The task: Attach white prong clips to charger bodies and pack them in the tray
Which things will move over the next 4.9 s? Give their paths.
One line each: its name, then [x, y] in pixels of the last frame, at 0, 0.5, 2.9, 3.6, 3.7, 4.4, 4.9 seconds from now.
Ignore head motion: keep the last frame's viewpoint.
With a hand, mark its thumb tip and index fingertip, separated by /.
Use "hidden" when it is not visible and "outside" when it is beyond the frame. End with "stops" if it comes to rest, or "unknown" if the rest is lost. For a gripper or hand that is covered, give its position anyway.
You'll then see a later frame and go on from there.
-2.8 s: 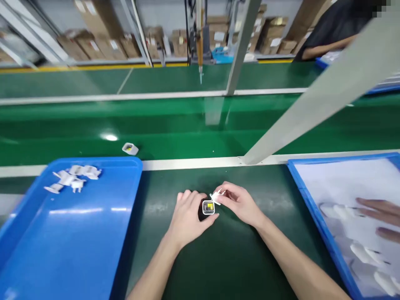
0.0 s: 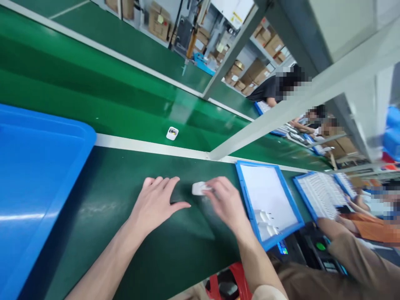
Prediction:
white charger body: [173, 133] [173, 133] [173, 133] [173, 133] [173, 133] [167, 209] [175, 210]
white prong clip: hidden hidden [96, 216] [195, 197] [196, 193] [191, 201] [181, 207]
left hand: [188, 199]/[179, 180] [183, 190]/[178, 186] [126, 230]/[108, 204] [180, 207]/[178, 188] [176, 203]/[175, 184] [181, 207]/[170, 202] [181, 209]/[166, 213]
right hand: [208, 188]/[207, 189] [263, 182]/[266, 180] [191, 207]/[191, 201] [194, 200]/[192, 192] [194, 199]/[190, 187] [187, 204]/[189, 198] [178, 209]/[177, 205]

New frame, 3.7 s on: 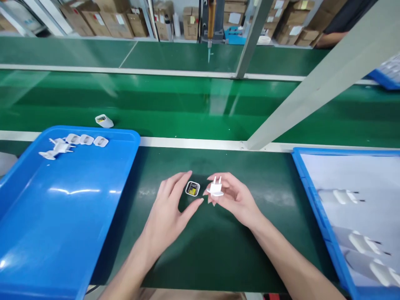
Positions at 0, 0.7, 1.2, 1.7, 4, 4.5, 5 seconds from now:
white charger body: [193, 189] [192, 201] [193, 203] [191, 205] hidden hidden hidden
white prong clip: [216, 188] [208, 197] [201, 202] [197, 203] hidden hidden hidden
white charger body: [104, 121] [104, 121] [104, 121] [104, 121] [104, 121] [162, 203] [190, 209]
white prong clip: [47, 155] [47, 155] [47, 155] [47, 155] [47, 155] [47, 155] [62, 172]
left hand: [196, 197]/[193, 177] [206, 202]/[194, 195] [205, 203]/[191, 205] [203, 200]/[191, 206] unknown
right hand: [212, 195]/[209, 181] [204, 199]/[205, 193] [199, 203]/[196, 199] [195, 203]/[193, 200] [196, 137]/[201, 121] [177, 191]/[177, 188] [211, 208]/[202, 195]

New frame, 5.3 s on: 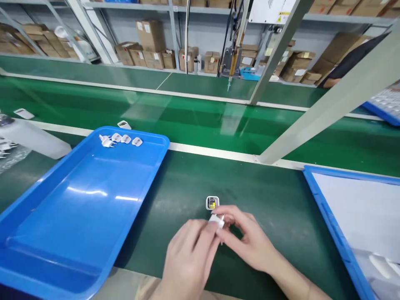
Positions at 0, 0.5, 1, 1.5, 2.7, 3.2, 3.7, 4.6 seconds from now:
white charger body: [212, 203] [214, 206] [217, 211] [217, 212] [387, 240] hidden hidden hidden
white prong clip: [216, 222] [231, 202] [225, 214] [227, 219] hidden hidden hidden hidden
white charger body: [124, 125] [124, 125] [124, 125] [124, 125] [124, 125] [124, 125] [205, 191] [213, 203]
white prong clip: [137, 142] [137, 142] [137, 142] [137, 142] [137, 142] [137, 142] [138, 143] [232, 196]
left hand: [216, 237]/[221, 229] [215, 210]/[220, 202] [227, 214]/[212, 213] [224, 210]/[216, 214] unknown
right hand: [218, 229]/[212, 214] [245, 205]/[239, 196] [225, 210]/[224, 209] [225, 210]/[219, 208] [373, 220]/[388, 233] [187, 141]/[188, 130] [201, 192]/[196, 186] [233, 191]/[229, 192]

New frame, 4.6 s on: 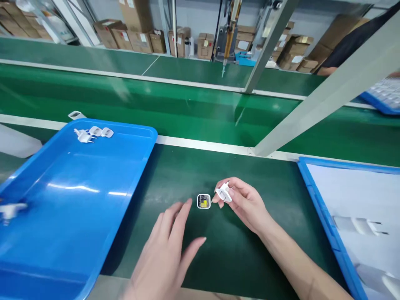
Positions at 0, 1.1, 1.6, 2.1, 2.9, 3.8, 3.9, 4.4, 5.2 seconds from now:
white charger body: [204, 201] [201, 225] [201, 224] [201, 224] [343, 195] hidden hidden hidden hidden
white prong clip: [224, 193] [205, 222] [205, 223] [205, 226] hidden hidden hidden hidden hidden
white charger body: [76, 115] [76, 115] [76, 115] [76, 115] [76, 115] [170, 130] [169, 130] [186, 213] [195, 210]
white prong clip: [11, 211] [11, 211] [11, 211] [11, 211] [11, 211] [11, 211] [11, 211] [10, 226] [215, 199]
left hand: [195, 226]/[191, 194] [203, 225]/[203, 219] stops
right hand: [225, 188]/[221, 188] [204, 225]/[203, 220] [203, 224]/[202, 220] [208, 219]/[203, 225] [335, 191]/[337, 193] [154, 132]/[150, 132] [156, 134]/[153, 133] [190, 224]/[182, 198] [205, 203]/[208, 194]

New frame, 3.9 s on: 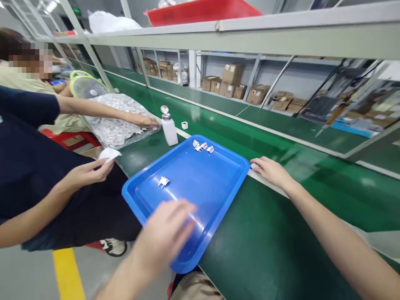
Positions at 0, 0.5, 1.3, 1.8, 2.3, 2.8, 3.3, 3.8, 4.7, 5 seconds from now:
white charger body: [255, 167] [293, 260] [294, 264] [291, 271] [286, 267] [286, 266] [285, 267] [302, 281] [289, 272] [286, 270]
white prong clip: [164, 182] [177, 190] [324, 266] [308, 270] [296, 268] [295, 271] [291, 269] [296, 259] [306, 275] [301, 271]
left hand: [194, 223]/[198, 213] [191, 196]/[185, 191] [293, 270]/[292, 257] [292, 278]/[288, 270] [284, 272]/[286, 262] [283, 269]/[290, 263] [284, 271]/[287, 264] [293, 278]/[290, 281] [292, 277]/[294, 269] [294, 278]/[292, 269]
right hand: [253, 168]/[249, 165] [297, 277]/[290, 241] [324, 266]/[324, 258] [304, 267]/[305, 262] [299, 267]/[295, 265] [295, 268]/[294, 266] [295, 268]/[293, 272] outside/[301, 260] [304, 279]/[298, 267] [301, 274]/[299, 274]

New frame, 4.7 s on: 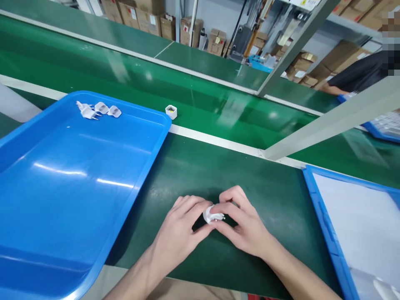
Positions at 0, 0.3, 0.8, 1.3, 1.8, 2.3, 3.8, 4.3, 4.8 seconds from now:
white charger body: [209, 215] [208, 214] [212, 216] [210, 218] [217, 221] [218, 221] [360, 225] stops
white prong clip: [216, 216] [214, 212] [222, 201] [212, 213] [209, 211] [207, 210] [380, 226] stops
white charger body: [171, 112] [171, 112] [171, 112] [171, 112] [171, 112] [171, 112] [171, 112] [227, 158] [205, 210]
white prong clip: hidden hidden hidden hidden hidden [46, 191] hidden outside [154, 253]
left hand: [211, 218]/[213, 210] [213, 217]/[213, 210] [213, 218]/[212, 210] [211, 218]/[212, 208] [211, 217]/[213, 208] [211, 217]/[212, 209] [185, 228]/[189, 214] outside [152, 254]/[141, 222]
right hand: [214, 220]/[212, 210] [214, 214]/[214, 214] [223, 210]/[220, 197] [213, 219]/[211, 213] [215, 218]/[214, 214] [213, 215]/[210, 215] [279, 131]/[276, 129] [224, 154]/[225, 154] [211, 237]/[203, 207]

